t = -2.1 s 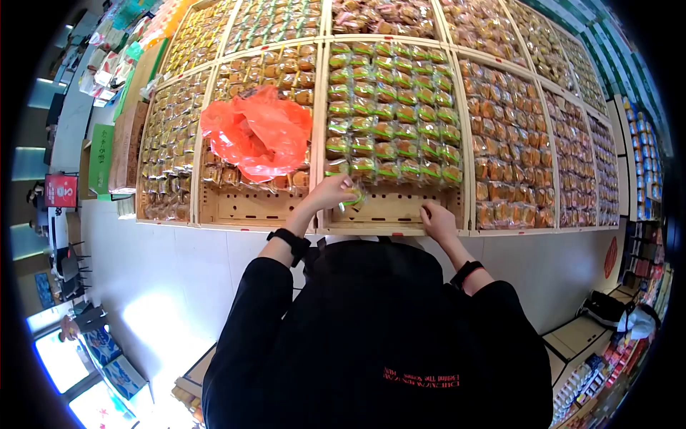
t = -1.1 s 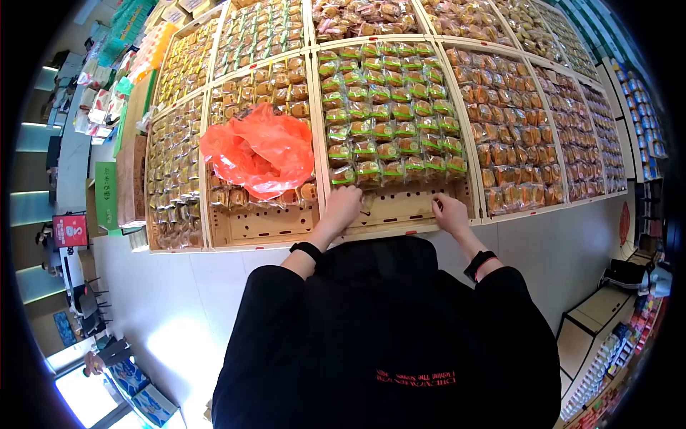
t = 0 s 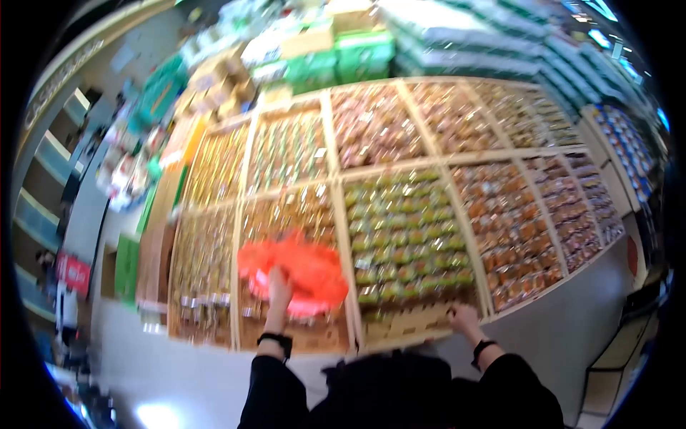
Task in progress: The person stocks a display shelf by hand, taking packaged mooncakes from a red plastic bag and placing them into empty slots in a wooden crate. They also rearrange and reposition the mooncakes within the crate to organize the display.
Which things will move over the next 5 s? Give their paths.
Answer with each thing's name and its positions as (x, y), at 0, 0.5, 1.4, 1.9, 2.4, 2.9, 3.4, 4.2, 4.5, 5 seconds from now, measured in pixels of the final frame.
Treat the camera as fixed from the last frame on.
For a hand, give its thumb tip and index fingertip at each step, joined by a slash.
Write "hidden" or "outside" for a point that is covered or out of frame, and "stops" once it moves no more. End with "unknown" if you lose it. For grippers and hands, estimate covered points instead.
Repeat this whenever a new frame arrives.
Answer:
green-wrapped mooncake: hidden hidden hidden hidden hidden hidden hidden (378, 308) (427, 314) (410, 306)
left hand: (290, 273)/(282, 263) (284, 260)/(276, 256) (388, 314)/(372, 307) (391, 311)/(379, 311) (370, 314)/(366, 311) (305, 283)/(307, 276) (319, 285)/(311, 273) (359, 320)/(362, 309) (354, 325)/(356, 313) (340, 341)/(337, 327)
right hand: (450, 310)/(452, 309) (451, 311)/(452, 309) (444, 315)/(446, 316) (443, 316)/(442, 316) (401, 326)/(392, 320) (322, 321)/(321, 315) (341, 279)/(344, 274) (386, 303)/(383, 298) (428, 312)/(428, 307) (410, 301)/(414, 304)

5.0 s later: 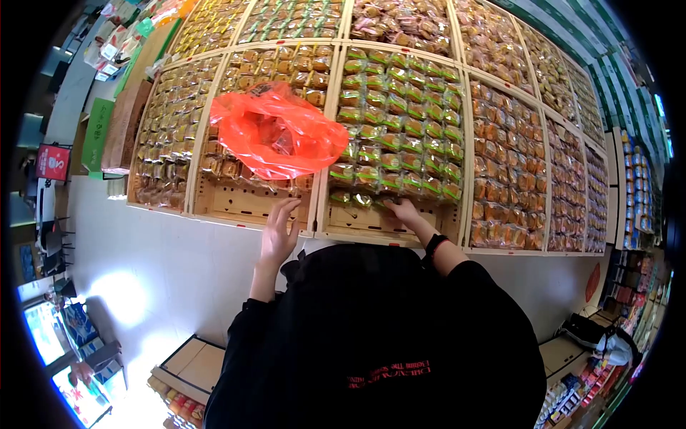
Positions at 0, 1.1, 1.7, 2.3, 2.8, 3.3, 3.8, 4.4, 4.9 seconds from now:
green-wrapped mooncake: hidden (273, 161) (362, 200) (409, 212) stops
green-wrapped mooncake: hidden hidden hidden hidden hidden hidden (275, 145) (379, 184) (429, 216)
left hand: (297, 217)/(298, 200) (266, 159)/(271, 152) (352, 190)/(365, 195) (340, 214)/(344, 204) (289, 196)/(293, 191) (291, 127)/(287, 116) (270, 144)/(271, 147) (371, 190)/(373, 181) (359, 208)/(359, 193)
right hand: (385, 196)/(388, 202) (395, 214)/(394, 212) (368, 213)/(364, 213) (413, 211)/(414, 212) (408, 206)/(421, 212) (421, 219)/(422, 224) (414, 199)/(414, 202) (387, 194)/(380, 188) (433, 218)/(435, 217)

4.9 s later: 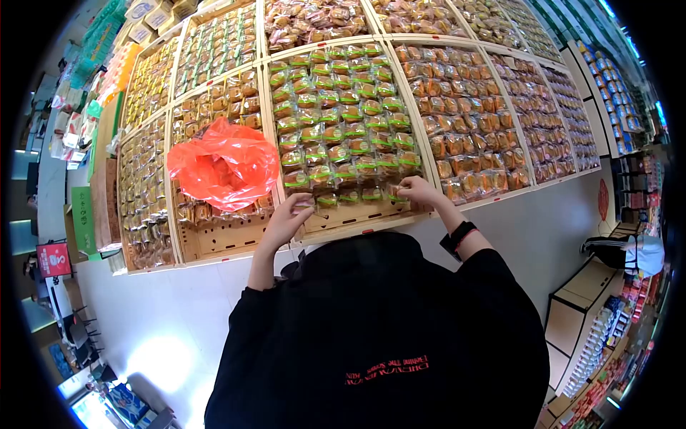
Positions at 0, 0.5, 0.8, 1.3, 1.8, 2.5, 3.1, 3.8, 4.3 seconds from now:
green-wrapped mooncake: hidden hidden hidden hidden (217, 190) (375, 187) (412, 191) (406, 190) (403, 182)
left hand: (312, 208)/(310, 194) (284, 212)/(284, 202) (241, 188)/(240, 181) (230, 155)/(225, 149) (207, 182)/(219, 176) (366, 183)/(370, 184) (414, 190)/(416, 193) (398, 197)/(394, 195) (372, 196)/(369, 192)
right hand: (398, 192)/(402, 191) (397, 187)/(404, 182) (391, 209)/(388, 201) (389, 197)/(389, 186) (387, 197)/(387, 192) (434, 176)/(429, 174) (434, 186)/(433, 186) (410, 212)/(407, 210) (403, 198)/(402, 193)

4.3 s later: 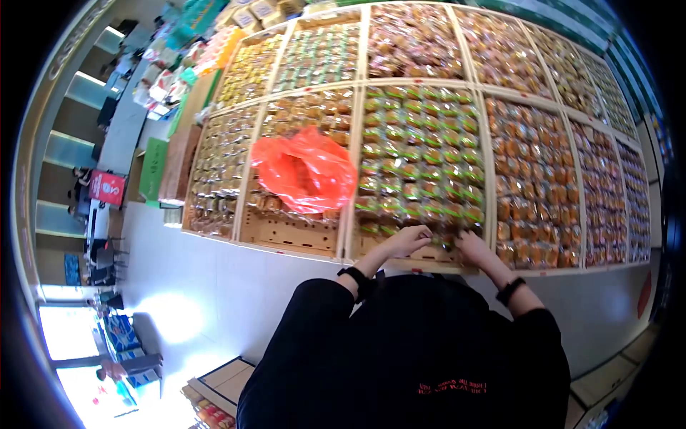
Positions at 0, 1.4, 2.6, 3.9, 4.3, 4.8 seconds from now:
green-wrapped mooncake: hidden (262, 179) (372, 240) (375, 242) (375, 243) (376, 249)
left hand: (430, 239)/(429, 234) (260, 177)/(262, 171) (369, 237)/(372, 232) (370, 227)/(370, 227) (374, 234)/(374, 230) (375, 253)/(380, 237)
right hand: (458, 248)/(459, 243) (438, 244)/(443, 237) (449, 250)/(451, 248) (453, 249)/(457, 249) stops

